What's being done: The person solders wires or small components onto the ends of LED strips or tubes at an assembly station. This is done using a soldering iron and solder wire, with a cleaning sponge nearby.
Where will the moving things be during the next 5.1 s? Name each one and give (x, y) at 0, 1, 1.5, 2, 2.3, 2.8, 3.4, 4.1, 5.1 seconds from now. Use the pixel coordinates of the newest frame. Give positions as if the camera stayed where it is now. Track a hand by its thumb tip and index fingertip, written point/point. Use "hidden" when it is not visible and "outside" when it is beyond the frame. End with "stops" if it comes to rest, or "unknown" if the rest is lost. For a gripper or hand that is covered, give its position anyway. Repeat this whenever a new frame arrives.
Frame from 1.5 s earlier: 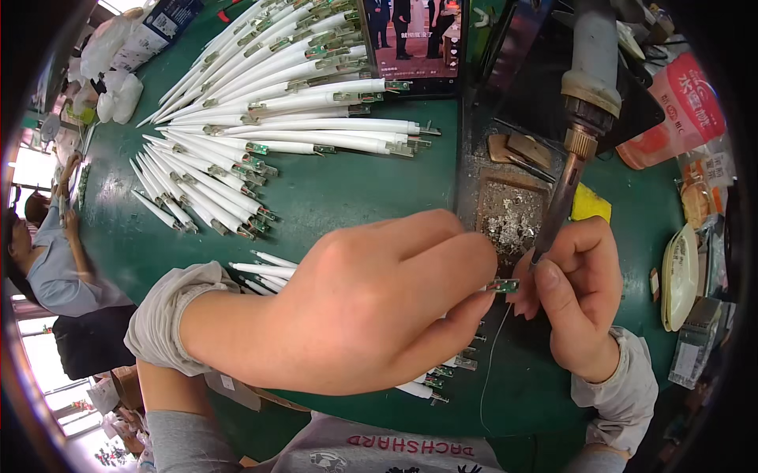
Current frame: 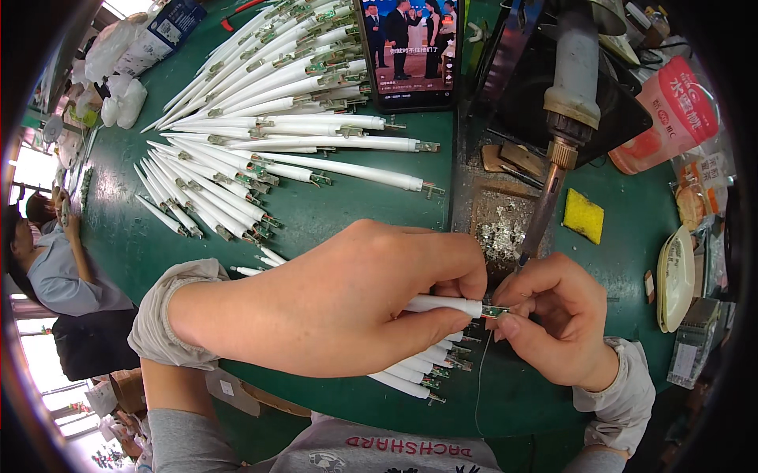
thin solder wire: (481, 367) (479, 367) (480, 355) (480, 356) (494, 350) (496, 364) (496, 372) (496, 362) (495, 354)
white LED tube with circuit board: (432, 305) (431, 309) (438, 269) (444, 270) (439, 268) (443, 290) (441, 303) (437, 300) (455, 271)
left hand: (454, 324)/(463, 297) (459, 331)/(458, 319) (479, 285)/(475, 276) (483, 288)/(483, 272) (473, 286)/(472, 274) (474, 310)/(477, 299) (469, 320)/(472, 305) (467, 310)/(471, 298) (488, 288)/(484, 279)
right hand: (496, 320)/(505, 297) (494, 336)/(499, 302) (531, 288)/(538, 270) (533, 293)/(544, 267) (518, 297)/(536, 275) (513, 326)/(511, 304) (515, 337)/(510, 317) (507, 306)/(517, 292) (539, 283)/(552, 266)

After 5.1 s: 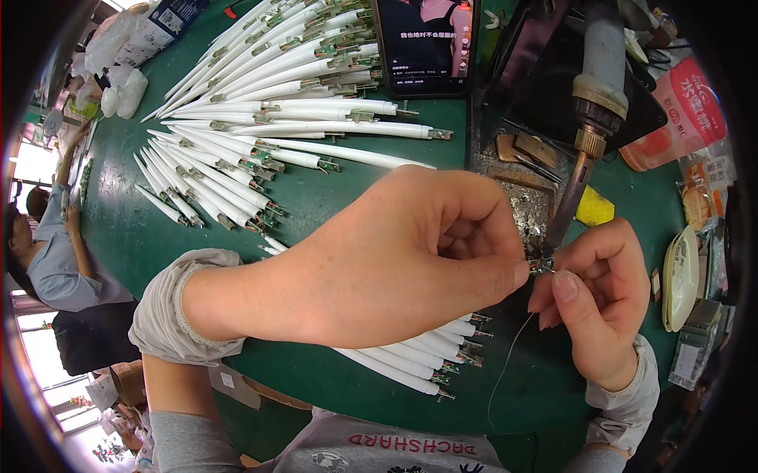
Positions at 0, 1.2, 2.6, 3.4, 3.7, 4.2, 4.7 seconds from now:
thin solder wire: (512, 349) (514, 351) (496, 364) (496, 364) (495, 362) (509, 353) (507, 351)
white LED tube with circuit board: (474, 263) (453, 306) hidden hidden hidden hidden hidden
white LED tube with circuit board: (355, 155) (355, 155) (461, 304) (459, 304) (459, 301) (464, 282) (469, 265)
left hand: (508, 281)/(503, 271) (486, 323)/(487, 310) (475, 317)/(493, 293) (482, 317)/(481, 301) (481, 316)/(480, 301) (491, 294)/(489, 277) (496, 275)/(497, 257)
right hand: (558, 276)/(570, 260) (539, 265)/(552, 255) (514, 315)/(521, 291) (514, 316)/(520, 289) (511, 316)/(517, 291) (546, 288)/(550, 267) (550, 286)/(561, 269)

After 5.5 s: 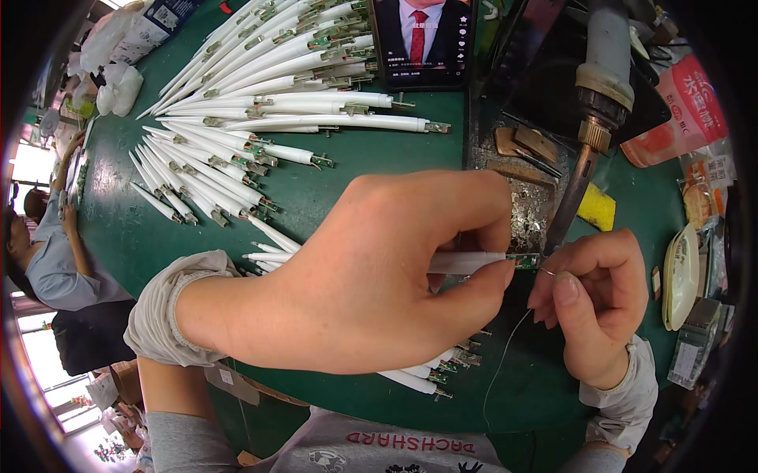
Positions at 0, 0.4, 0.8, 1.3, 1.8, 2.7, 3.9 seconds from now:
thin solder wire: (506, 349) (504, 347) (502, 344) (503, 347) (506, 347) (507, 356) (503, 367)
white LED tube with circuit board: (452, 263) (456, 260) (452, 258) (455, 257) (464, 252) (437, 301) hidden
left hand: (481, 275)/(484, 261) (489, 274)/(491, 257) (490, 278)/(487, 259) (487, 275)/(487, 254) (490, 273)/(487, 254) (456, 315)/(467, 296) outside
right hand: (553, 288)/(566, 263) (554, 282)/(565, 259) (557, 277)/(566, 252) (556, 277)/(560, 257) (554, 274)/(558, 254) (527, 279)/(530, 270) (535, 277)/(536, 264)

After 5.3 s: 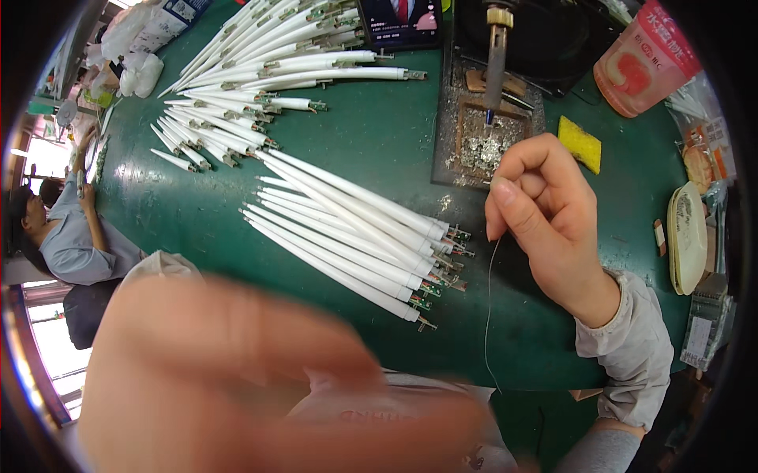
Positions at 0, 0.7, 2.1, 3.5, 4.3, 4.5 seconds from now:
thin solder wire: (489, 296) hidden (512, 293) (607, 281) (543, 335) (553, 308)
yellow cleaning sponge: (580, 143) (580, 143) (580, 143) (581, 151) (478, 195) (496, 159)
bunch of white LED tubes: (355, 242) (364, 274) (238, 339) hidden hidden hidden
white LED tube with circuit board: hidden hidden hidden (210, 174) (284, 176) (277, 177)
left hand: (457, 335)/(486, 295) (374, 285)/(402, 257) (251, 363)/(255, 350) (234, 181)/(232, 167) (322, 191)/(343, 165) (327, 204)/(348, 178)

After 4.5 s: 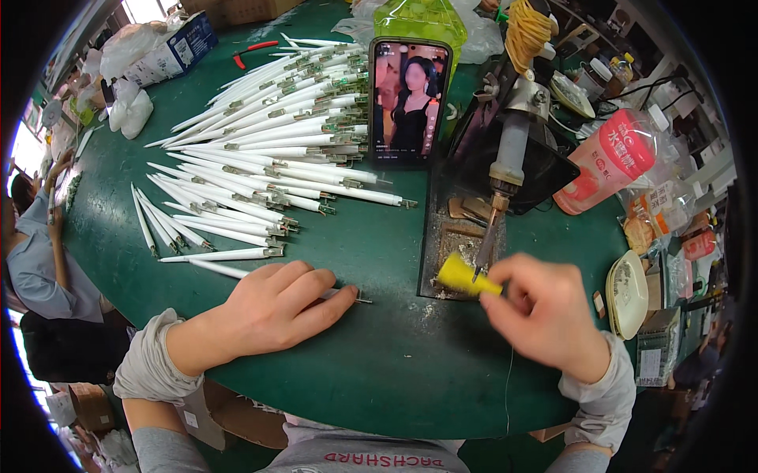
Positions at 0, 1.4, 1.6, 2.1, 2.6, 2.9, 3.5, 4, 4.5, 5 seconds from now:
thin solder wire: (509, 378) (471, 372) (467, 373) (466, 370) (468, 369) (459, 355) stops
yellow cleaning sponge: (465, 278) (519, 255) stops
white LED tube with circuit board: (278, 281) (413, 324) (412, 325) (417, 323) (413, 301) (416, 293) (420, 291) (418, 291) (426, 282) (427, 280)
left hand: (321, 307)/(345, 289) (442, 338)/(448, 323) (443, 338)/(450, 324) (442, 335)/(451, 324) (443, 312)/(439, 306) (446, 304)/(441, 298) (452, 297)/(446, 293) (451, 301)/(446, 294) (456, 294)/(452, 287) (446, 294)/(441, 289)
right hand: (491, 299)/(501, 289) (472, 334)/(475, 321) (472, 334)/(475, 323) (470, 332)/(474, 321) (491, 316)/(496, 306) (490, 303)/(501, 300) (490, 293)/(501, 287) (492, 299)/(504, 289) (488, 295)/(499, 283) (493, 284)/(496, 278)

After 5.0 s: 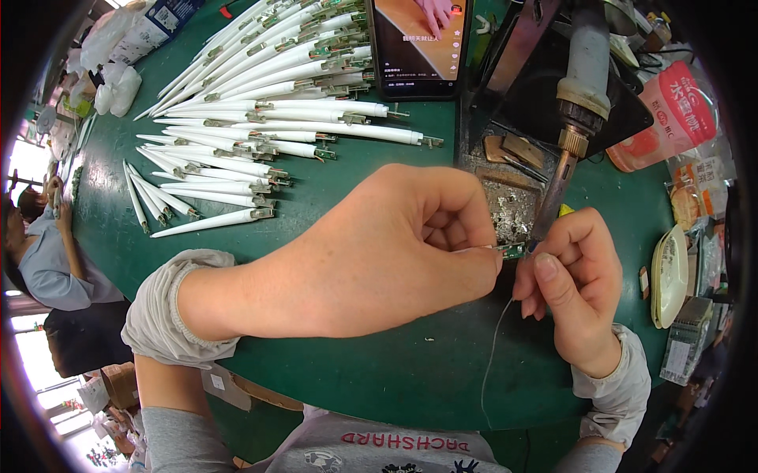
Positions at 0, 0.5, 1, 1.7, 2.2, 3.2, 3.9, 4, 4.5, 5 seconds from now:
thin solder wire: (491, 343) (508, 356) (502, 360) (483, 358) (483, 357) (496, 353) (490, 345) (491, 346) (504, 346) (502, 353)
white LED tube with circuit board: (456, 252) (331, 294) (446, 342) stops
white LED tube with circuit board: (355, 130) (355, 130) (365, 139) (435, 291) (437, 299) (442, 277) (442, 268) (441, 268) (444, 282) (448, 282)
left hand: (482, 269)/(475, 262) (445, 347)/(453, 334) (404, 171)/(415, 151) (470, 311)/(479, 287) (473, 311)/(476, 294) (479, 286)/(473, 276) (488, 278)/(481, 271) (487, 277)/(483, 272) (476, 292)/(470, 282) (482, 299)/(480, 287)
right hand: (543, 258)/(545, 249) (537, 266)/(543, 260) (523, 281)/(537, 262) (507, 311)/(512, 282) (504, 306)/(510, 283) (539, 283)/(549, 273) (535, 282)/(554, 264) (537, 284)/(557, 262) (522, 285)/(531, 261) (511, 299)/(518, 286)

